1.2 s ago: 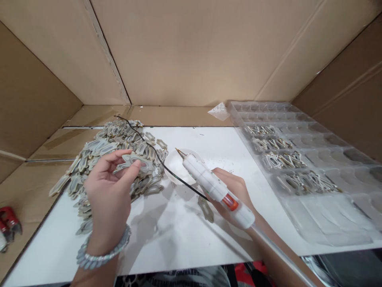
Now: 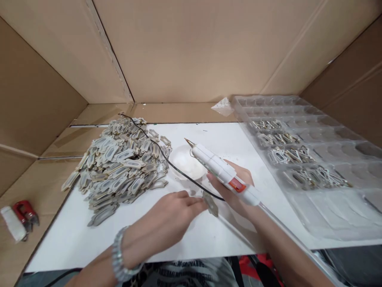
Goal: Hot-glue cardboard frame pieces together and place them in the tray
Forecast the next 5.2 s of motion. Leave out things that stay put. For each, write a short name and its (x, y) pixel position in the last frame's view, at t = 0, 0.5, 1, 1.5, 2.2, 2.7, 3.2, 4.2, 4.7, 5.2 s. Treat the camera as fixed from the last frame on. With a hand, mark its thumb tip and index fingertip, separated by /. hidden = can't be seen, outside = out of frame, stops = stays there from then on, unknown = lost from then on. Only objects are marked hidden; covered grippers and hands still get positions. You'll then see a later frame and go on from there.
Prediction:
white hot glue gun: (222, 172) (222, 171) (227, 176) (213, 195) (211, 193) (211, 192) (213, 191) (229, 169) (237, 168) (239, 170)
long cardboard frame piece: (210, 203) (208, 209) (166, 158) (159, 158) (159, 159) (159, 159) (159, 159) (190, 178) (204, 193) (196, 198)
left hand: (188, 211)/(209, 212) (197, 214)/(207, 209) (163, 164)/(168, 164) (156, 167)/(159, 165) (155, 166)/(159, 166) (157, 167)/(159, 166) (156, 167)/(160, 164) (184, 185)/(181, 174) (187, 179)/(194, 186) (191, 207)/(201, 185)
right hand: (211, 175)/(217, 182) (211, 174)/(218, 182) (211, 177)/(217, 185) (209, 186)/(201, 193) (206, 188)/(206, 195) (208, 188)/(207, 196) (207, 189)/(207, 197) (203, 183)/(201, 176) (219, 195)/(202, 186) (221, 191)/(202, 178)

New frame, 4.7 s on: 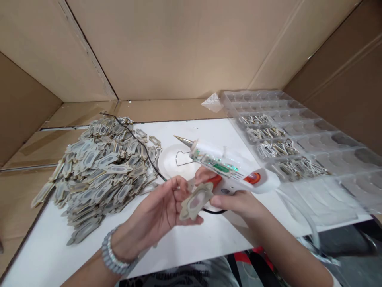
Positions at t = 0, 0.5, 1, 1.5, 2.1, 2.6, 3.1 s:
white hot glue gun: (230, 170) (231, 171) (219, 199) (212, 202) (210, 201) (210, 199) (215, 192)
long cardboard frame piece: (196, 201) (188, 209) (128, 172) (136, 180) (136, 180) (135, 179) (141, 178)
left hand: (177, 185)/(185, 191) (183, 218)/(193, 189) (141, 175)/(124, 161) (149, 180)/(138, 170) (149, 179)/(139, 172) (147, 179)/(134, 170) (151, 179)/(137, 167)
right hand: (212, 202)/(194, 191) (214, 195)/(194, 181) (201, 200)/(208, 208) (201, 195)/(205, 209) (203, 197)/(206, 208) (204, 195)/(208, 205) (200, 191)/(209, 201)

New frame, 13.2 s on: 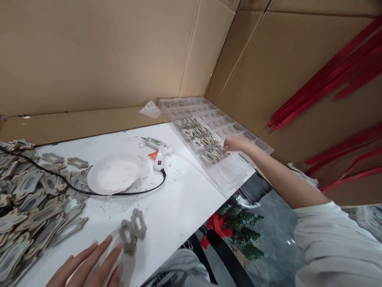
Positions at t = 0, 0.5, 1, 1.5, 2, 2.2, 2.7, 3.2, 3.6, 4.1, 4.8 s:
small cardboard frame piece: (138, 224) (138, 224) (138, 224) (138, 224) (144, 223) (146, 223) (151, 222) (136, 229) (136, 226) (136, 233) (136, 233)
small cardboard frame piece: hidden hidden (189, 178) (156, 216) (155, 220) (157, 218) (158, 216) (149, 223) (146, 223) (140, 230) (140, 230)
small cardboard frame piece: hidden hidden hidden hidden (162, 209) (164, 213) (167, 210) (159, 213) (156, 217) stops
small cardboard frame piece: hidden hidden hidden hidden hidden hidden hidden (165, 209) (170, 214) (174, 199) (154, 216)
right hand: (222, 151)/(223, 148) (220, 151)/(221, 147) (191, 178)/(190, 176) (161, 214)/(154, 213) (167, 212)/(151, 216) (173, 209)/(157, 209) (173, 212)/(163, 209) (166, 219)/(153, 213) (167, 221)/(163, 204) (174, 201)/(168, 193) (156, 218)/(148, 213)

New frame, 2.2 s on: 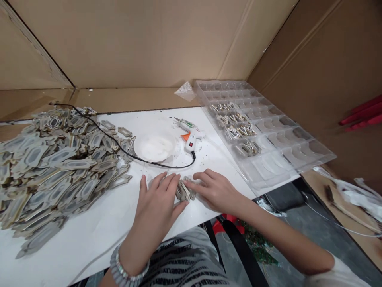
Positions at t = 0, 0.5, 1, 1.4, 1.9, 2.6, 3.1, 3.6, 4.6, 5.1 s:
small cardboard frame piece: (173, 192) (177, 192) (166, 193) (165, 191) (165, 197) stops
small cardboard frame piece: (183, 191) (185, 189) (176, 192) (174, 192) (170, 195) stops
small cardboard frame piece: hidden hidden (193, 184) (197, 190) (202, 178) (186, 187) stops
left hand: (179, 197)/(178, 177) (177, 200)/(178, 176) (166, 218)/(166, 192) (180, 230)/(179, 199) (93, 233)/(98, 213) (84, 240)/(88, 224) (92, 240)/(90, 224) (92, 233)/(96, 222) (123, 217)/(126, 220) (91, 229)/(91, 229)
right hand: (199, 186)/(184, 183) (199, 189)/(189, 184) (192, 193)/(180, 185) (193, 195)/(190, 180) (200, 180)/(195, 172) (184, 189)/(178, 183) (128, 211)/(127, 205) (131, 203)/(129, 210) (163, 200)/(158, 204) (160, 211)/(150, 215)

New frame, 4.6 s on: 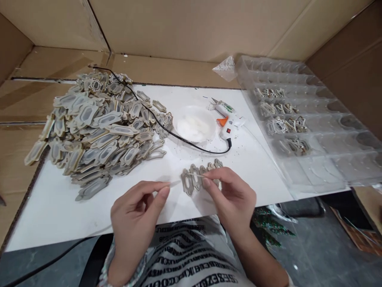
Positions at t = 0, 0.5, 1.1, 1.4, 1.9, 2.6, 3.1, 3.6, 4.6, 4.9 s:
left hand: (164, 186)/(164, 189) (135, 189)/(134, 189) (148, 202)/(146, 204) (180, 214)/(183, 217) (168, 204)/(173, 207) (168, 205)/(168, 210) (172, 208)/(175, 210) (184, 213)/(187, 216) (148, 205)/(149, 201) (125, 208)/(127, 199)
right hand: (204, 178)/(201, 181) (195, 187)/(186, 190) (192, 193)/(187, 189) (194, 213)/(186, 213) (215, 182)/(210, 182) (207, 174)/(202, 175) (212, 185)/(200, 182) (215, 193)/(203, 187) (223, 179)/(217, 181) (217, 180)/(212, 182)

